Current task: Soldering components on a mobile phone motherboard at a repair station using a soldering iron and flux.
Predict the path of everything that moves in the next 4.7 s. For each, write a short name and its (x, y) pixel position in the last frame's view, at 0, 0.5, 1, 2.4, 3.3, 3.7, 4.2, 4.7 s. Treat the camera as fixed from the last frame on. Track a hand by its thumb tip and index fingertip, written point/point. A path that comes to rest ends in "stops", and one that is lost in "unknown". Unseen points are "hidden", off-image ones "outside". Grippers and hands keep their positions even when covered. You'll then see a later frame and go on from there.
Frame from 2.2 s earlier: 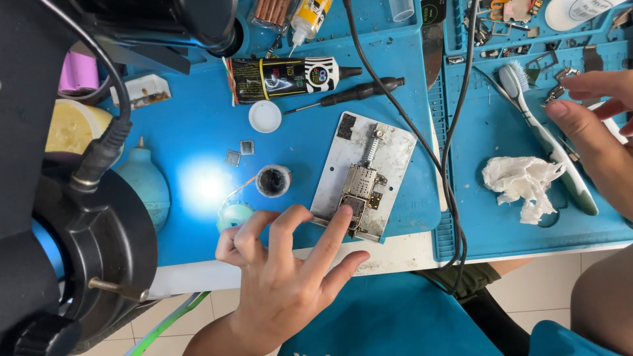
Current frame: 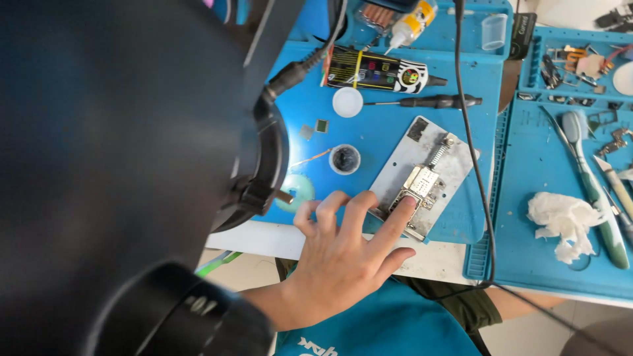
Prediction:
soldering iron with green grip: hidden hidden (619, 201) (511, 189) (510, 259) (504, 259) stops
green spool of copper desoldering wick: (295, 192) hidden hidden (364, 247) (359, 245) (361, 245) (363, 246) (370, 249)
left hand: (414, 252)/(409, 207) (310, 186)/(309, 175) (315, 166)/(311, 176) (397, 223)/(395, 218) (391, 215)/(387, 212) (392, 216)/(385, 213) (396, 219)/(387, 213) (399, 220)/(393, 217)

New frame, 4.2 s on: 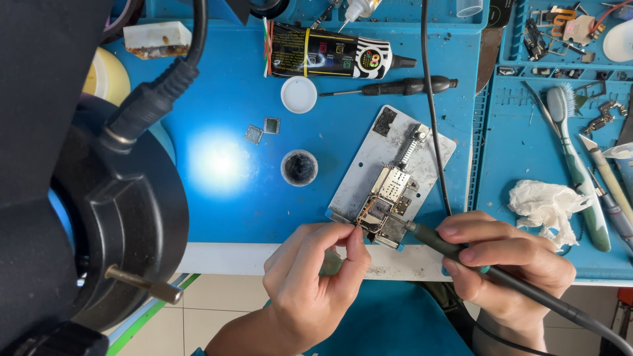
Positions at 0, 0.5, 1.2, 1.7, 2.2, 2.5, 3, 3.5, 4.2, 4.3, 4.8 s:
soldering iron with green grip: (483, 268) (479, 269) (478, 268) (477, 271) (479, 270) (478, 271) (479, 272) (480, 274) (477, 278) stops
green spool of copper desoldering wick: (329, 262) (338, 263) (340, 263) (341, 265) stops
left hand: (361, 234)/(350, 229) (366, 234)/(357, 233) (368, 234)/(359, 232) (368, 236)/(361, 232) (369, 236)/(361, 231) (369, 237)/(361, 232) (367, 236)/(363, 234) stops
right hand: (446, 262)/(465, 253) (445, 265)/(463, 257) (442, 260)/(460, 256) (442, 263)/(457, 258) (442, 262)/(459, 256) (443, 265)/(458, 256) (445, 267)/(459, 260) (445, 268)/(461, 261) (440, 269)/(457, 261) (441, 267)/(456, 261) (441, 274)/(456, 265)

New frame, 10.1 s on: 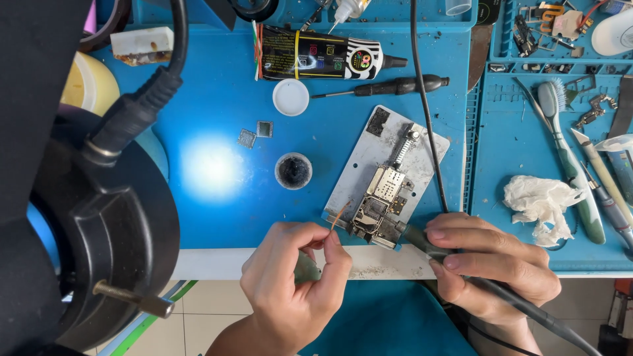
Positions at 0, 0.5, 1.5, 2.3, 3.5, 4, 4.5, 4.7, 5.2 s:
soldering iron with green grip: (468, 274) (466, 274) (469, 273) (509, 250) (527, 257) (518, 344) (483, 342) (481, 342) (477, 340)
green spool of copper desoldering wick: (307, 269) (309, 268) (263, 276) (248, 231) stops
small open jar of dark solder paste: (293, 170) (293, 170) (293, 170) (293, 170) (338, 219) (360, 239) stops
left hand: (332, 233)/(327, 237) (334, 235)/(331, 236) (293, 234)/(288, 236) (302, 192)/(256, 145) (339, 222)/(327, 197) (354, 244)/(356, 221) (364, 250)/(358, 228) stops
right hand: (435, 273)/(449, 263) (431, 272)/(447, 263) (435, 272)/(447, 262) (493, 246)/(497, 233) (507, 258)/(517, 236) (485, 347)/(512, 328) (454, 344)/(458, 330) (452, 341)/(458, 330) (446, 338)/(458, 327)

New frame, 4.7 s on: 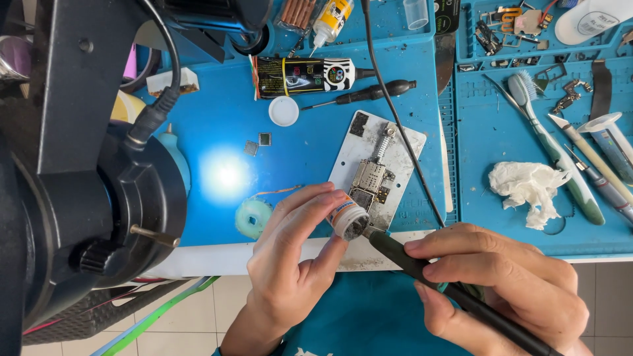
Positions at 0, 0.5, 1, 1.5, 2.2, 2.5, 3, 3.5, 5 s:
soldering iron with green grip: (440, 284) (438, 284) (496, 228) (475, 216) (459, 226) (461, 225) (463, 223) (460, 226) outside
green spool of copper desoldering wick: (253, 219) (253, 219) (253, 219) (253, 219) (261, 225) (267, 219) (266, 222) (296, 248) (273, 215)
small open jar of dark solder paste: (347, 219) (346, 219) (292, 183) (272, 164) stops
left hand: (347, 225)/(336, 199) (346, 225)/(335, 202) (305, 187)/(265, 167) (296, 184)/(247, 158) (278, 197)/(276, 192) (281, 201)/(279, 197) (277, 208)/(279, 207) (315, 221)/(318, 217) (288, 233)/(264, 227)
right hand: (415, 284)/(423, 278) (411, 283)/(424, 276) (486, 230)/(484, 216) (457, 224)/(467, 206) (444, 233)/(452, 220) (443, 230)/(453, 218) (444, 227)/(455, 216) (443, 232)/(453, 221) (620, 185)/outside

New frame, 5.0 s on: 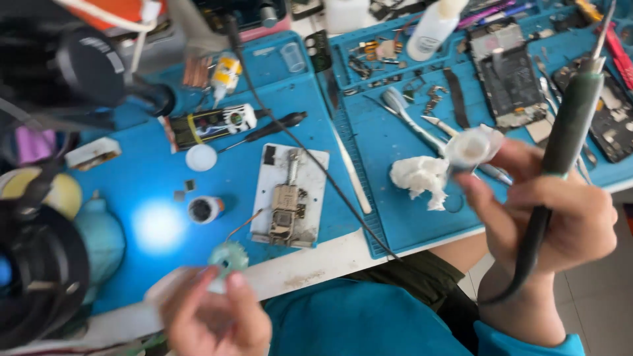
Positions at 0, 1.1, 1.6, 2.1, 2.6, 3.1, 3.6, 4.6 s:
soldering iron with green grip: (558, 168) (546, 173) (471, 164) (297, 143) (288, 148) (292, 154) (334, 148) (411, 216)
translucent flux syringe barrel: (472, 151) (269, 206) (289, 225) (284, 211) (285, 205) (286, 210) (284, 212) (182, 247)
cream-handled scalpel tool: (443, 128) (519, 133) (367, 164) (259, 188) (249, 189) (252, 201) (274, 205) (373, 166)
left hand: (231, 276)/(206, 275) (281, 226)/(268, 187) (290, 244)/(295, 210) (283, 230)/(289, 202) (286, 222)/(289, 200) (290, 225)/(292, 199) (287, 231)/(290, 200) (177, 261)/(185, 245)
right hand: (464, 178)/(514, 204) (514, 132)/(524, 136) (391, 159)/(398, 131) (270, 200)/(306, 164) (260, 200)/(295, 169) (265, 214)/(302, 181) (300, 206)/(349, 193) (417, 242)/(404, 209)

